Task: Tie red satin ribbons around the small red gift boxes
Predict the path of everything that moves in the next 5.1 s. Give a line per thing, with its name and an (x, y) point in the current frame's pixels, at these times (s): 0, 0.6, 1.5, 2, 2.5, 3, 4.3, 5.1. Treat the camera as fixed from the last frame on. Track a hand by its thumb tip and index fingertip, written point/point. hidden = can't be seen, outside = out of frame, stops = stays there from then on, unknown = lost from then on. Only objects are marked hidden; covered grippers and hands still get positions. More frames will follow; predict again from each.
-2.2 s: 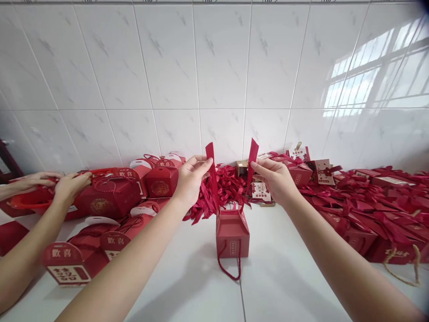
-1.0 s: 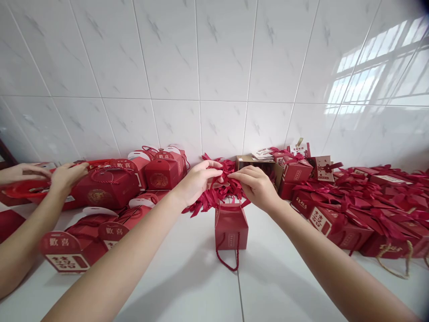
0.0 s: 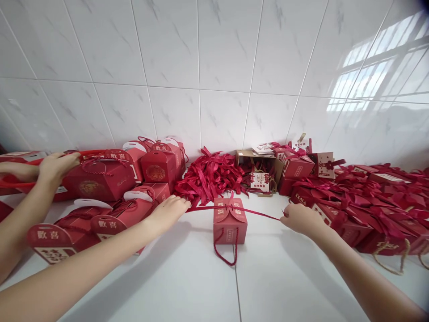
red satin ribbon: (229, 208) (230, 205) (231, 208) (231, 209) (231, 208) (236, 203) (234, 199) (231, 205)
left hand: (177, 208)/(187, 214) (216, 204)/(214, 199) (223, 209)/(215, 207) (224, 210)/(212, 211) (223, 209)/(213, 211) (238, 209)/(236, 204) (227, 192)/(224, 195) (222, 204)/(217, 213)
right hand: (286, 217)/(289, 223) (244, 203)/(241, 197) (238, 205)/(252, 216) (243, 206)/(256, 214) (249, 207)/(254, 213) (245, 201)/(245, 203) (234, 201)/(230, 198) (231, 205)/(230, 209)

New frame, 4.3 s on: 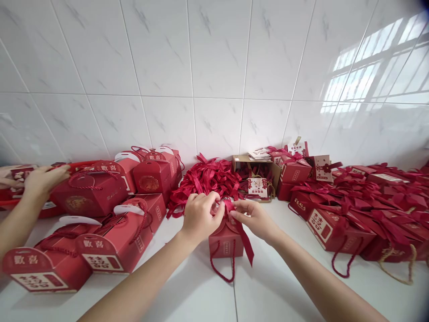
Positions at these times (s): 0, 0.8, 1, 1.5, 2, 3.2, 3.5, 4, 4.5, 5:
small red gift box with rope handle: (226, 236) (226, 236) (226, 236) (226, 236) (226, 236) (226, 236) (226, 236) (226, 236) (223, 238) (221, 249)
red satin ribbon: (230, 210) (227, 216) (227, 219) (224, 216) (224, 210) (226, 210) (224, 214) (225, 213) (224, 213) (226, 228)
left hand: (222, 203)/(220, 206) (218, 216)/(212, 226) (216, 216)/(207, 220) (214, 213)/(201, 222) (231, 198)/(227, 211) (223, 213)/(223, 216) (223, 216)/(223, 217) (221, 214)/(221, 217) (225, 218)/(222, 216) (220, 228)/(226, 227)
right hand: (230, 213)/(226, 209) (227, 217)/(226, 221) (228, 219)/(225, 222) (228, 219)/(225, 223) (226, 219)/(222, 222) (226, 211)/(232, 211) (227, 213)/(223, 212) (227, 214)/(225, 220) (225, 210)/(222, 222) (239, 228)/(232, 218)

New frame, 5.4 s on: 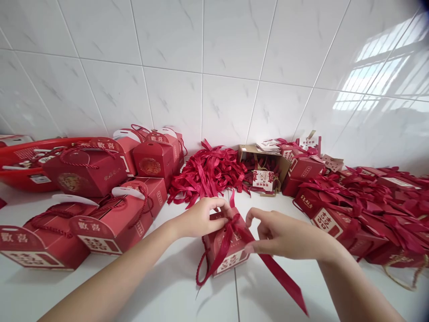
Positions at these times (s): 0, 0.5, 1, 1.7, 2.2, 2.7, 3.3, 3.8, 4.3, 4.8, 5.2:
left hand: (227, 220)/(233, 220) (221, 218)/(229, 220) (216, 219)/(223, 221) (228, 219)/(224, 224) (228, 219)/(222, 222) (229, 222)/(222, 225) (223, 219)/(225, 223) (226, 217)/(223, 217) (231, 219)/(222, 225) (236, 215)/(230, 220) (237, 217)/(227, 222)
right hand: (248, 242)/(249, 229) (240, 220)/(224, 222) (240, 231)/(223, 237) (240, 228)/(224, 239) (240, 227)/(223, 239) (239, 227)/(223, 239) (237, 233)/(223, 239) (238, 231)/(223, 239) (241, 224)/(227, 233) (241, 215)/(239, 211) (246, 209)/(248, 207)

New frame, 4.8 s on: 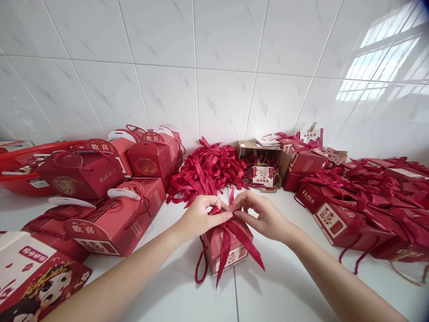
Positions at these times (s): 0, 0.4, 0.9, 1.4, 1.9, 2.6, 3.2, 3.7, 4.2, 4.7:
small red gift box with rope handle: (226, 245) (226, 244) (226, 242) (226, 241) (229, 240) (229, 237) (230, 247) (303, 165) (376, 182) (376, 182)
red satin ribbon: (228, 220) (230, 217) (230, 214) (229, 212) (236, 211) (235, 213) (231, 229) (323, 138) (395, 168) (395, 168)
gift box with cartoon couple: hidden hidden hidden (386, 286) (386, 286) (386, 286) (386, 286) (386, 286) (386, 286) (343, 275)
dark red handle strap: hidden hidden hidden hidden (396, 269) (396, 269) (396, 269) (396, 269) (396, 269) (365, 258)
left hand: (232, 214)/(226, 219) (233, 216)/(223, 221) (232, 220)/(224, 216) (233, 211)/(224, 215) (237, 217)/(229, 219) (236, 220)/(228, 223) (223, 209)/(223, 206) (213, 201)/(212, 203) (218, 205)/(215, 204) (242, 238)/(240, 228)
right hand: (237, 214)/(235, 209) (243, 208)/(245, 205) (244, 203)/(246, 201) (238, 209)/(247, 215) (245, 207)/(260, 213) (248, 209)/(257, 219) (248, 287)/(241, 204) (321, 182)/(318, 156) unknown

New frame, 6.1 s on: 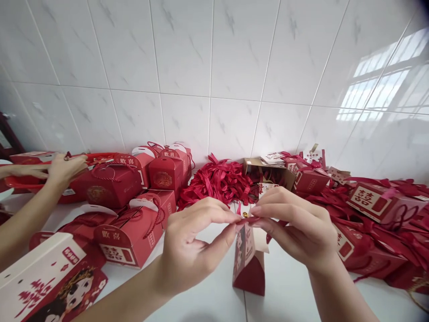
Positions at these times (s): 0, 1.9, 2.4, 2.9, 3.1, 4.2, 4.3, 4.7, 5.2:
gift box with cartoon couple: (249, 259) (249, 254) (249, 254) (249, 254) (249, 254) (249, 254) (249, 254) (249, 254) (238, 247)
dark red handle strap: (247, 219) (232, 238) (221, 204) (210, 167) (225, 174) (223, 173) (217, 179) (220, 182) (217, 180)
white and red printed card tag: (267, 189) (267, 189) (267, 189) (267, 189) (266, 190) (277, 171) (275, 173) (271, 182) (266, 194)
left hand: (234, 228)/(245, 225) (216, 209)/(224, 213) (214, 195)/(220, 190) (203, 154)/(200, 151) (218, 166)/(216, 163) (215, 170)/(212, 168) (217, 171)/(217, 169) (222, 173)/(222, 168) (220, 171)/(218, 170)
right hand: (256, 222)/(250, 217) (287, 177)/(279, 172) (298, 163)/(294, 163) (277, 178)/(277, 178) (271, 183)/(272, 182) (288, 169)/(284, 163) (284, 168)/(278, 165) (257, 186)/(239, 187) (240, 213)/(238, 208)

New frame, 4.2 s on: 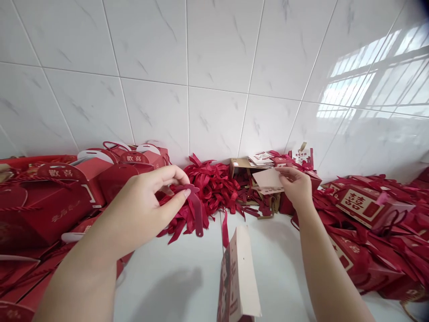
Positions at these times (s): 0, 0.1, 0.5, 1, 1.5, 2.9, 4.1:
gift box with cartoon couple: (238, 277) (238, 277) (238, 277) (224, 273) (219, 224) (215, 231) (212, 248)
dark red handle strap: (195, 204) (183, 219) (188, 227) (188, 216) (197, 222) (189, 221) (184, 169)
white and red printed card tag: (269, 181) (267, 184) (263, 195) (257, 210) stops
left hand: (187, 193)/(182, 191) (189, 195)/(189, 191) (197, 198)/(197, 189) (196, 191)/(194, 189) (206, 202)/(206, 204) (220, 189)/(217, 188) (176, 160)/(164, 154)
right hand: (281, 176)/(276, 169) (277, 177)/(270, 172) (247, 212)/(224, 210) (225, 247)/(223, 236) (224, 202)/(225, 201) (222, 204)/(223, 209) (271, 204)/(273, 204)

